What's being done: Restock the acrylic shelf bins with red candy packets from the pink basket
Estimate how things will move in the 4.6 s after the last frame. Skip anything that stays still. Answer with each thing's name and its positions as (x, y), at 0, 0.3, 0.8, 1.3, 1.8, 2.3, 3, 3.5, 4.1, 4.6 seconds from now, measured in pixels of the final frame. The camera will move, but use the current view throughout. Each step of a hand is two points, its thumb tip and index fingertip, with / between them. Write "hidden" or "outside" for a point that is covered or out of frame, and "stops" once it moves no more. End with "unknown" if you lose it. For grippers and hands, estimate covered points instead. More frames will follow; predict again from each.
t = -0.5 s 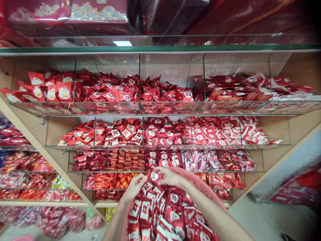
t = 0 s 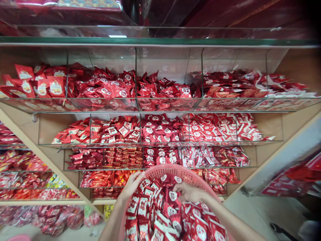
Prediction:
pink plastic basket: (173, 208) (173, 206) (174, 202) (175, 203) (174, 206) (173, 205) (173, 198) (169, 193) (174, 201) (173, 204)
dark red candy packet with white logo: (164, 186) (172, 193) (173, 130) (174, 131) (177, 139) hidden hidden hidden hidden hidden
dark red candy packet with white logo: hidden hidden hidden hidden hidden (172, 191) (172, 154) (163, 127) hidden hidden
dark red candy packet with white logo: hidden hidden hidden hidden hidden hidden hidden hidden (173, 155) (172, 164)

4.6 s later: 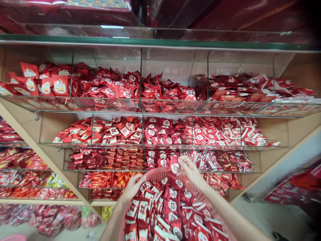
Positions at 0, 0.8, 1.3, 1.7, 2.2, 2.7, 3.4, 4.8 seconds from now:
dark red candy packet with white logo: (175, 167) (170, 179) (168, 177) (167, 178) (168, 131) (169, 138) (170, 138) hidden
right hand: (179, 161)/(179, 163) (177, 186)/(167, 173) (170, 186)/(163, 173) (167, 186)/(163, 175) (167, 129)/(169, 135) (167, 133)/(168, 138) (176, 130)/(177, 134) (172, 177)/(181, 183)

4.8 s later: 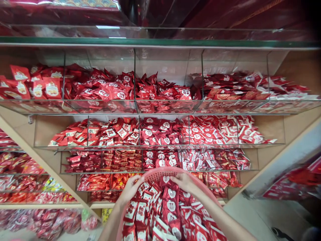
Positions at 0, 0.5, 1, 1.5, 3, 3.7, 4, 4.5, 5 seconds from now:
dark red candy packet with white logo: hidden hidden hidden hidden hidden hidden (173, 163) (163, 135) (165, 138)
right hand: (171, 178)/(180, 183) (168, 176)/(172, 180) (170, 174)/(176, 180) unknown

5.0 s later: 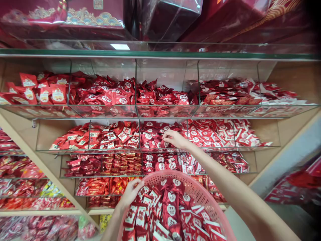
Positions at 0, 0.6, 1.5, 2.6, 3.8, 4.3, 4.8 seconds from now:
dark red candy packet with white logo: (165, 141) (174, 156) (170, 205) hidden hidden hidden hidden
dark red candy packet with white logo: hidden hidden hidden hidden (194, 202) (192, 202) (177, 166)
right hand: (164, 139)/(164, 140) (174, 150)/(173, 151) (172, 207)/(167, 201) (174, 142)/(171, 140) (196, 202)/(198, 201) (195, 202)/(193, 202) (177, 165)/(178, 171)

